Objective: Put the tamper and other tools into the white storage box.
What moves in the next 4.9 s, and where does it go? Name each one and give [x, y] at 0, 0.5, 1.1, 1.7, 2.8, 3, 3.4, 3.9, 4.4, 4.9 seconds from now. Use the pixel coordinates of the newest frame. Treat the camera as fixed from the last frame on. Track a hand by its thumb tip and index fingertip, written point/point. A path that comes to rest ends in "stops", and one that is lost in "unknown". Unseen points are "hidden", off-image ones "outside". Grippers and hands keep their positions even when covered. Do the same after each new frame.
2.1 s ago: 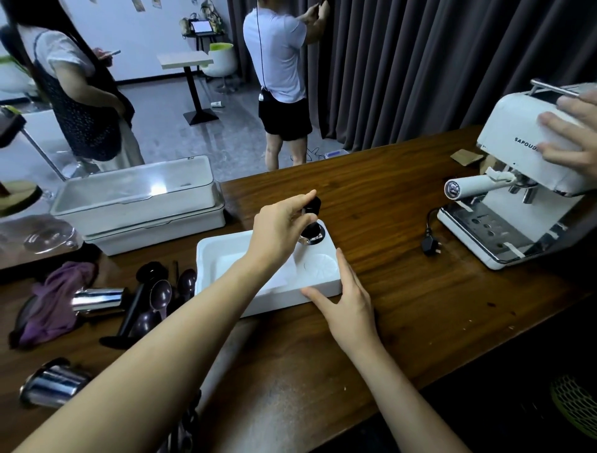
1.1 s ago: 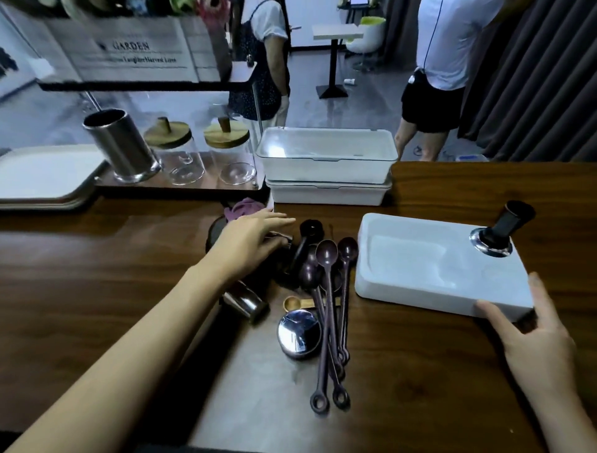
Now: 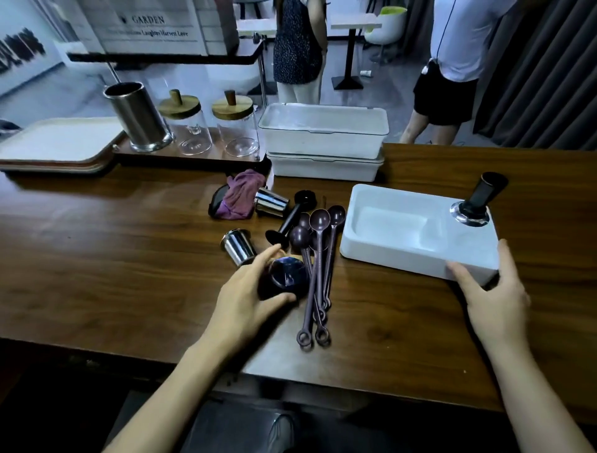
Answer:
round black coffee distributor: [287, 276] [332, 221] [484, 229] [484, 241] [479, 240] stops
small steel cup: [239, 247] [239, 247] [239, 247] [239, 247] [239, 247] [237, 247] [233, 249] [240, 252] [280, 203] [412, 184]
left hand: [295, 298]/[280, 243] [346, 244]/[334, 195] [486, 246]/[501, 202] [486, 260]/[493, 220] [330, 224]/[325, 192] [272, 226]/[271, 204] [244, 257]/[248, 224] [237, 266]/[249, 227] [286, 222]/[284, 193] [420, 198]/[418, 176]
right hand: [454, 263]/[505, 241] [457, 263]/[507, 240] [455, 259]/[504, 238] [454, 261]/[515, 239] [447, 261]/[512, 228] [446, 262]/[512, 227] [448, 263]/[515, 230] [449, 265]/[514, 234] [447, 260]/[506, 227] [451, 262]/[515, 232]

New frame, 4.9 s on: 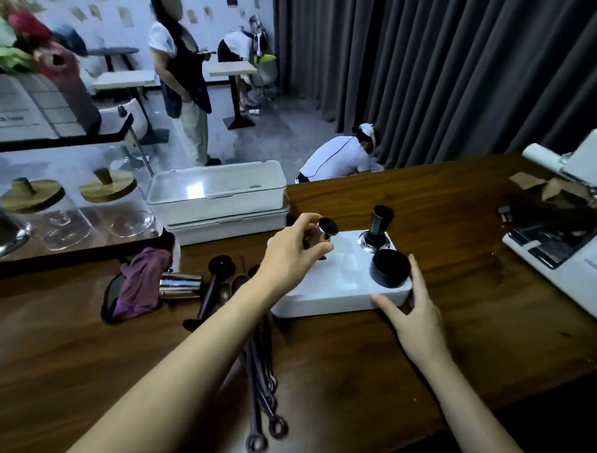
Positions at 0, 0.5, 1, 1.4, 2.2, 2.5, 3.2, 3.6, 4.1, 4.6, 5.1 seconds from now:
small steel cup: [321, 233] [330, 249] stops
small steel cup: [181, 286] [181, 286] [181, 286] [181, 286] [193, 265] [269, 249] [325, 267] [331, 268] [333, 272] stops
left hand: [332, 244]/[324, 222] [337, 259]/[335, 234] [333, 266]/[332, 233] [241, 258]/[244, 244] [198, 275]/[200, 233] [276, 263]/[275, 225] [332, 281]/[328, 247] [340, 282]/[334, 249] [341, 282]/[341, 251] [303, 275]/[308, 251] [195, 316]/[196, 294]

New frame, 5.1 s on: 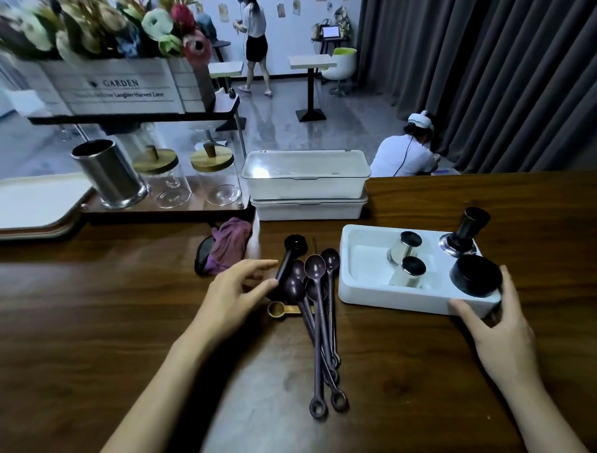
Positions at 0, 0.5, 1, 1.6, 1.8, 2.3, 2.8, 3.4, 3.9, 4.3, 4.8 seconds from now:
black scoop with tamper end: [285, 263] [284, 264] [280, 258] [279, 258] [273, 252] [352, 231] [393, 236] [390, 245] [394, 252] stops
left hand: [274, 283]/[277, 264] [284, 292]/[281, 266] [277, 275]/[279, 259] [270, 253]/[286, 249] [266, 248]/[280, 243] [339, 230]/[350, 219] [393, 233]/[399, 232] [392, 258]/[384, 231] [395, 260]/[390, 233] [383, 253]/[390, 245] [376, 271]/[356, 237]

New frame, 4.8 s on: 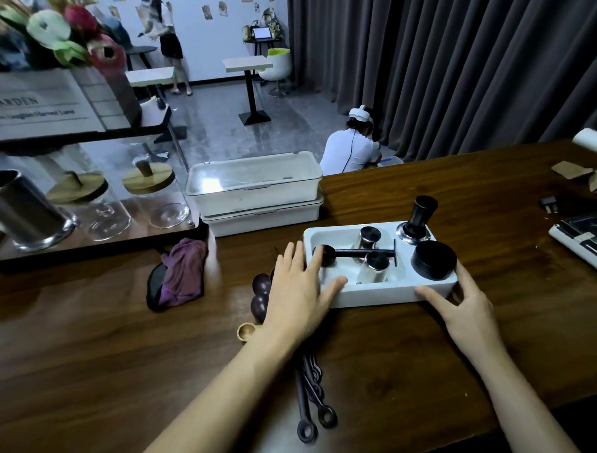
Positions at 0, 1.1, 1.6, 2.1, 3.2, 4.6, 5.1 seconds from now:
white storage box: [379, 266] [390, 258] [411, 225] [397, 188] [379, 184] [365, 194] [365, 194]
left hand: [343, 273]/[319, 241] [359, 285]/[323, 247] [378, 249]/[358, 218] [365, 209]/[346, 186] [350, 208]/[328, 184] [166, 332]/[147, 295] [88, 296]/[53, 268]
right hand: [418, 288]/[448, 253] [434, 281]/[440, 241] [453, 248]/[460, 212] [432, 201]/[435, 175] [411, 195]/[414, 171] [251, 283]/[273, 244] [120, 337]/[146, 288]

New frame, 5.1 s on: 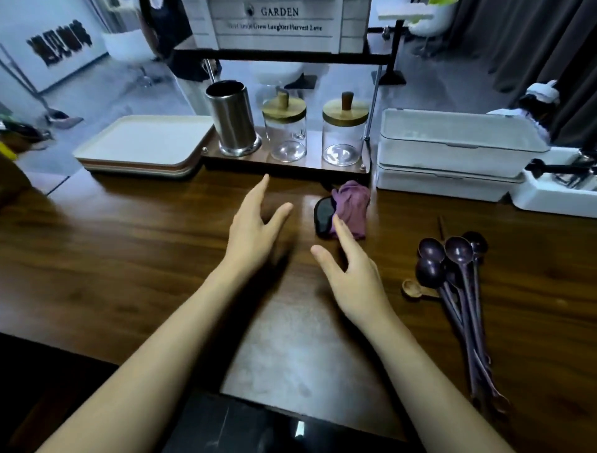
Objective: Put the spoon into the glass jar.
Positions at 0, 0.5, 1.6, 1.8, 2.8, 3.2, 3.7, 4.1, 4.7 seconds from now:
glass jar: [286, 138] [286, 138] [281, 178] [288, 231] [308, 283] [312, 278] [318, 275] [320, 264] [325, 258]
wooden jar lid: [284, 107] [284, 107] [279, 144] [289, 198] [311, 249] [315, 246] [321, 241] [324, 229] [378, 217]
left hand: [288, 207]/[264, 175] [292, 138]/[258, 102] [287, 182]/[264, 135] [294, 241]/[273, 184] [320, 297]/[289, 214] [326, 288]/[291, 208] [329, 283]/[301, 208] [330, 275]/[303, 205] [320, 282]/[309, 211]
right hand: [314, 250]/[334, 215] [299, 250]/[326, 217] [299, 252]/[325, 217] [317, 249]/[337, 215] [310, 253]/[315, 225] [319, 243]/[319, 224] [328, 239]/[326, 223] [337, 225]/[337, 208] [381, 213]/[388, 209]

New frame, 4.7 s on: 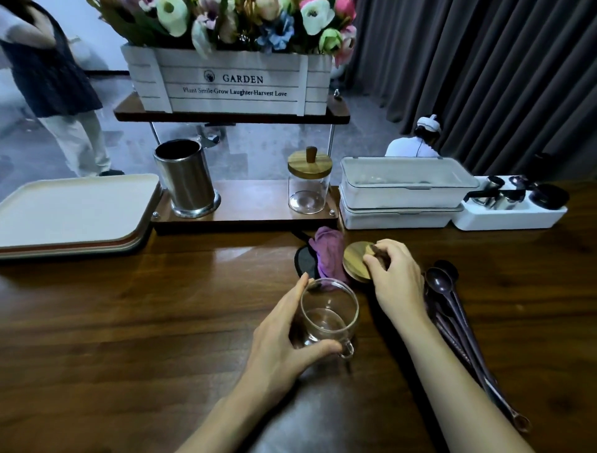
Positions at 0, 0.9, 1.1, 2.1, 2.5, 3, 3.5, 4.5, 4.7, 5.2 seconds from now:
glass jar: [328, 316] [322, 342] [331, 347] [358, 373] [357, 378] [347, 375] [346, 374] [327, 347] [322, 346] [316, 347]
wooden jar lid: [365, 261] [371, 294] [371, 294] [371, 294] [371, 294] [371, 294] [371, 294] [361, 283] [330, 307] [316, 313]
small wooden spoon: [420, 328] [420, 328] [420, 328] [398, 348] [394, 349] [403, 316] [341, 371] [341, 371] hidden hidden
left hand: [341, 349]/[307, 271] [339, 384]/[306, 294] [351, 388]/[309, 296] [382, 411]/[329, 317] [384, 420]/[326, 318] [368, 414]/[318, 318] [369, 414]/[317, 319] [345, 383]/[299, 300] [344, 369]/[301, 294] [338, 367]/[294, 281]
right hand: [368, 257]/[372, 252] [393, 291]/[389, 279] [438, 300]/[425, 286] [421, 343]/[403, 320] [411, 343]/[404, 325] [425, 326]/[413, 311] [374, 342]/[372, 342] [371, 278]/[369, 255] [336, 304]/[327, 276] [320, 316]/[315, 281]

